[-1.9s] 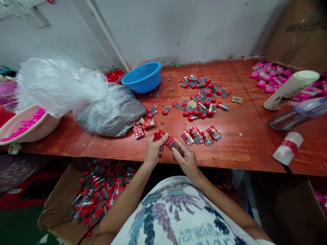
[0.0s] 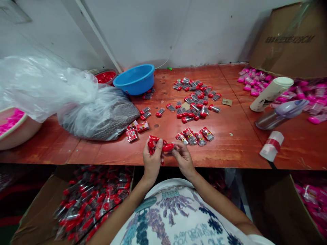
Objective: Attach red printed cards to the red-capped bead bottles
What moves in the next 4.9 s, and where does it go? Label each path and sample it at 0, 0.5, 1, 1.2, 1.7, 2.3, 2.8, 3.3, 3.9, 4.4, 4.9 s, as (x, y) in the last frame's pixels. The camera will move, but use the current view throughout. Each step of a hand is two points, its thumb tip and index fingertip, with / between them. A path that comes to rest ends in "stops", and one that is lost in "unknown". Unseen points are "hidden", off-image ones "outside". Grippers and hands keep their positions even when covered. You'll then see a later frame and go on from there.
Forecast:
red-capped bead bottle: (170, 148) (165, 147) (154, 149) (154, 149) (163, 144) (167, 144) (171, 143) (162, 150) (159, 151) (160, 151) (159, 148)
bunch of red printed cards: (154, 145) (155, 149) (150, 153) (148, 154) (142, 150) (146, 150) (145, 152) (140, 151) (139, 150) (142, 148) (146, 148)
red printed card sleeve: hidden hidden hidden hidden (150, 141) (158, 144) (158, 143) (149, 140) (149, 139) (153, 139) (153, 141)
left hand: (161, 142)/(162, 144) (165, 150)/(160, 140) unknown
right hand: (173, 151)/(172, 144) (167, 150)/(168, 146) (161, 154)/(158, 150) (161, 156)/(157, 150) (160, 152)/(163, 139) (160, 149)/(165, 144) (159, 148)/(165, 144) (159, 151)/(160, 150) (156, 154)/(155, 153) (156, 156)/(153, 151) (158, 155)/(155, 142)

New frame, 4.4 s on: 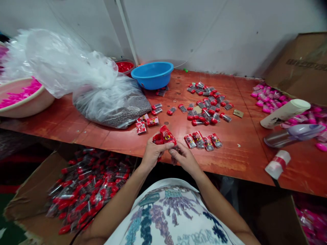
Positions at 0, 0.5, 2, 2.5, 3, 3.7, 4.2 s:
red-capped bead bottle: (174, 146) (173, 143) (180, 141) (179, 141) (183, 140) (177, 143) (176, 143)
bunch of red printed cards: (158, 140) (161, 141) (155, 143) (158, 147) (162, 147) stops
red printed card sleeve: (167, 134) (166, 136) (168, 124) stops
left hand: (173, 143)/(166, 143) (177, 147)/(173, 139) (161, 131)/(161, 135) (167, 141)/(167, 141) (170, 142)/(169, 143) (167, 136)/(167, 138) (169, 136)/(167, 139)
right hand: (170, 150)/(167, 145) (171, 150)/(169, 138) (178, 143)/(179, 139) (171, 142)/(175, 139) (175, 140)/(179, 138) (177, 144)/(176, 137) (177, 144)/(176, 134)

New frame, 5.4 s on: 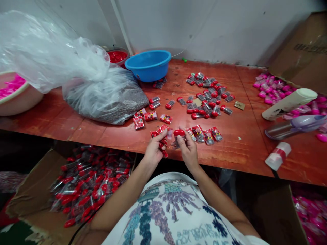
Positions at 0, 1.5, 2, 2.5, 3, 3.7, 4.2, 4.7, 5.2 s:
bunch of red printed cards: (160, 140) (161, 136) (162, 135) (161, 133) (163, 132) (165, 133) (164, 134) (166, 133) (166, 133)
red printed card sleeve: (165, 130) (168, 127) (168, 129) (168, 129) (171, 128) (173, 129) (172, 133) (172, 125) (174, 125)
left hand: (168, 130)/(166, 133) (175, 135)/(170, 138) (176, 136)/(171, 137) (177, 135)/(171, 125) (177, 134)/(174, 129) (181, 135)/(175, 126) (179, 141)/(177, 126) (179, 133)/(177, 131) (181, 136)/(174, 138)
right hand: (179, 137)/(180, 127) (177, 141)/(178, 136) (178, 140)/(177, 133) (176, 141)/(177, 135) (180, 140)/(180, 131) (179, 141)/(183, 134) (180, 143)/(179, 140) (181, 139)/(180, 133) (179, 143)/(179, 136)

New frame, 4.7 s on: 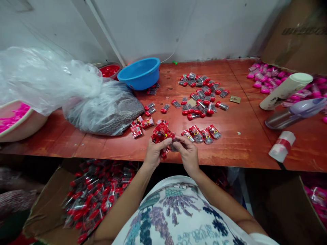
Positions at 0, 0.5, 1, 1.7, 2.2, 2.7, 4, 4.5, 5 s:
bunch of red printed cards: (159, 140) (159, 140) (159, 143) (160, 139) (161, 145) (164, 149) (163, 145) (162, 146) (160, 144)
red printed card sleeve: (164, 131) (166, 130) (169, 128) (167, 133) (165, 130) (165, 132) (172, 130) (171, 128) (166, 127)
left hand: (171, 139)/(170, 137) (173, 140)/(167, 144) (168, 138)/(167, 142) (177, 142)/(174, 128) (167, 141)/(172, 132) (166, 142)/(176, 139) (175, 142)/(174, 145) (174, 142)/(173, 147) (170, 140)/(169, 147)
right hand: (174, 144)/(173, 138) (172, 148)/(172, 140) (176, 145)/(175, 137) (174, 151)/(174, 142) (175, 148)/(174, 141) (176, 150)/(175, 143) (181, 143)/(178, 139) (183, 141)/(178, 137) (178, 146)/(175, 145)

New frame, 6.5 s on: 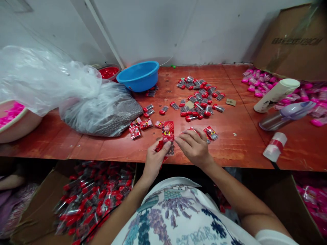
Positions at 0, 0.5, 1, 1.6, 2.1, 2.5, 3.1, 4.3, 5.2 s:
red-capped bead bottle: (170, 146) (170, 146) (169, 147) (166, 144) (167, 143) (168, 143) (170, 157) (168, 152) (170, 151)
bunch of red printed cards: (160, 146) (163, 149) (163, 152) (150, 142) (152, 143) (153, 143) (159, 155) (153, 150) (158, 151)
red printed card sleeve: (168, 131) (169, 132) (170, 133) (156, 132) (158, 133) (161, 129) (166, 141) (159, 139) (161, 138)
left hand: (171, 144)/(172, 142) (173, 145)/(174, 143) (172, 148)/(170, 142) (160, 139)/(161, 139) (167, 142)/(164, 135) (165, 140)/(160, 145) (167, 149)/(165, 159) (166, 146)/(167, 145) (169, 145)/(171, 146)
right hand: (179, 143)/(174, 141) (178, 144)/(175, 142) (178, 143)/(175, 144) (168, 149)/(166, 139) (170, 150)/(168, 141) (172, 148)/(171, 139) (179, 154)/(171, 150) (172, 157)/(171, 150) (175, 150)/(172, 146)

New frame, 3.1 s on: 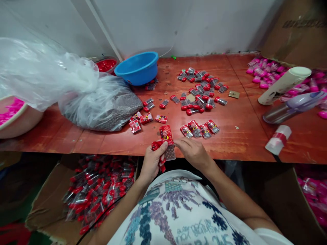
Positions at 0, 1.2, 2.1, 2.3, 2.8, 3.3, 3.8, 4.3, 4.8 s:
red-capped bead bottle: (170, 150) (168, 146) (170, 144) (171, 143) (167, 145) (171, 144) (173, 142) (176, 140) (168, 146)
bunch of red printed cards: (158, 148) (153, 143) (158, 145) (160, 145) (152, 140) (158, 143) (159, 144) (163, 150) (155, 143)
red printed card sleeve: (166, 135) (159, 132) (160, 131) (162, 133) (158, 132) (165, 132) (169, 129) (173, 128) (161, 134)
left hand: (167, 142)/(165, 152) (166, 140)/(166, 139) (169, 139)/(171, 140) (174, 140)/(173, 142) (164, 138)/(163, 131) (172, 141)/(169, 146) (171, 140)/(169, 139) (173, 144)/(172, 143) (164, 143)/(168, 136)
right hand: (179, 147)/(171, 143) (172, 150)/(171, 143) (175, 143)/(172, 139) (176, 144)/(175, 140) (172, 145)/(165, 143) (175, 146)/(169, 144) (178, 142)/(171, 142) (181, 141)/(175, 144) (173, 144)/(167, 151)

